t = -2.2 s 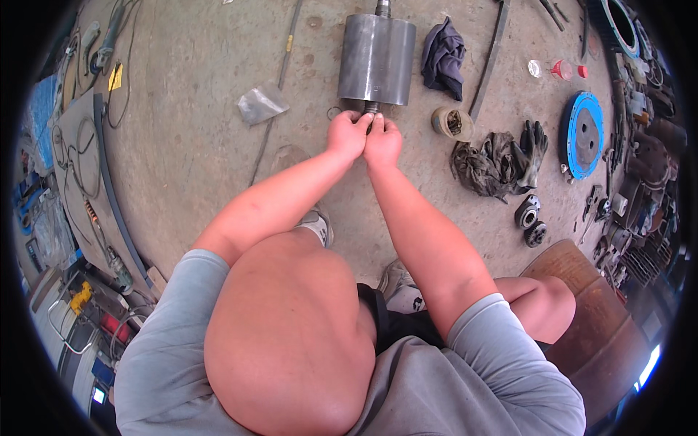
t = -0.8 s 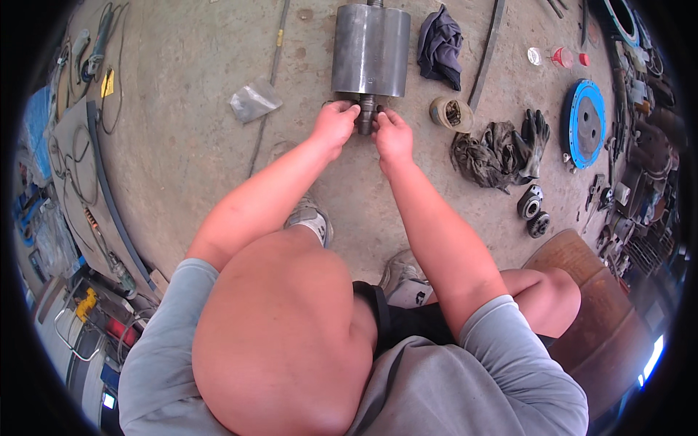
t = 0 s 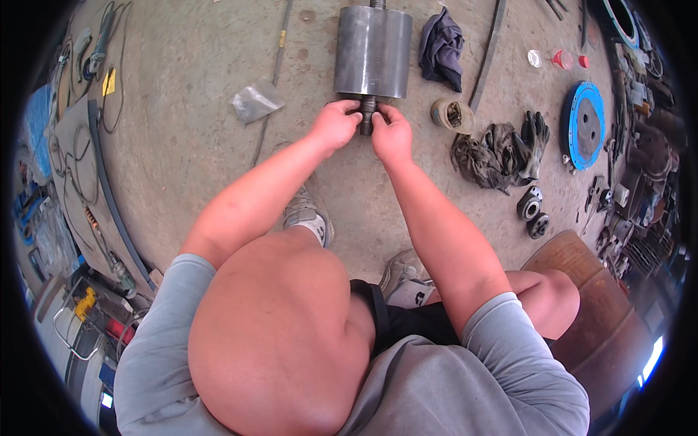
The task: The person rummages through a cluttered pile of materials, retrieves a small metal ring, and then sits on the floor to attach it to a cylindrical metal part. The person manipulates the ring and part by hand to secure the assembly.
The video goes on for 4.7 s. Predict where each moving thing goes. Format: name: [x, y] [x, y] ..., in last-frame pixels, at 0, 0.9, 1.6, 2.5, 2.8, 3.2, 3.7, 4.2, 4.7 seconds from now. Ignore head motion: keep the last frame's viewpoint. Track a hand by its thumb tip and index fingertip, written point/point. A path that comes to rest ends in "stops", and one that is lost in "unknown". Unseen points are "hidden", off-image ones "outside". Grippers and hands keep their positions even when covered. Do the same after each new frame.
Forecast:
left hand: [361, 114]/[360, 104] [361, 118]/[360, 108] [338, 24]/[327, 23] [373, 6]/[366, 9] [372, 8]/[366, 10] [373, 7]/[368, 9] outside [342, 117]/[339, 105] [358, 116]/[352, 104]
right hand: [375, 113]/[376, 106] [363, 111]/[376, 111] [358, 108]/[374, 111] [356, 111]/[370, 113] [355, 111]/[369, 112] [355, 111]/[370, 113] [357, 119]/[376, 112] [370, 126]/[379, 107] [373, 124]/[374, 107]

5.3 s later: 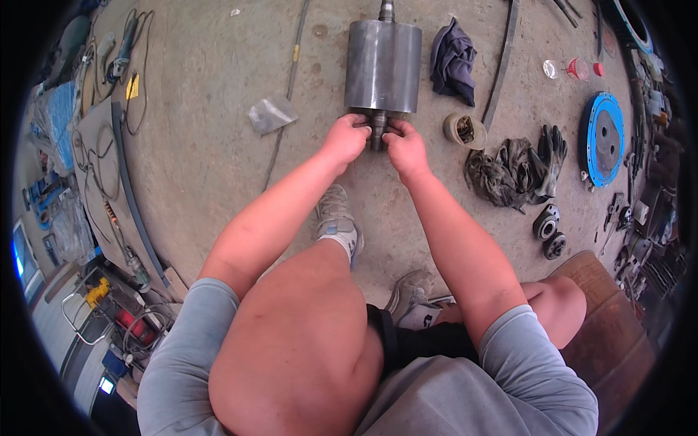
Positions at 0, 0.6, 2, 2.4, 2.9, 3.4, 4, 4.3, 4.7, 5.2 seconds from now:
left hand: [369, 128]/[367, 118] [373, 118]/[371, 120] stops
right hand: [385, 136]/[388, 121] [386, 126]/[386, 119] [386, 117]/[383, 122] [387, 115]/[381, 117] [389, 122]/[387, 119] [388, 122]/[385, 121] stops

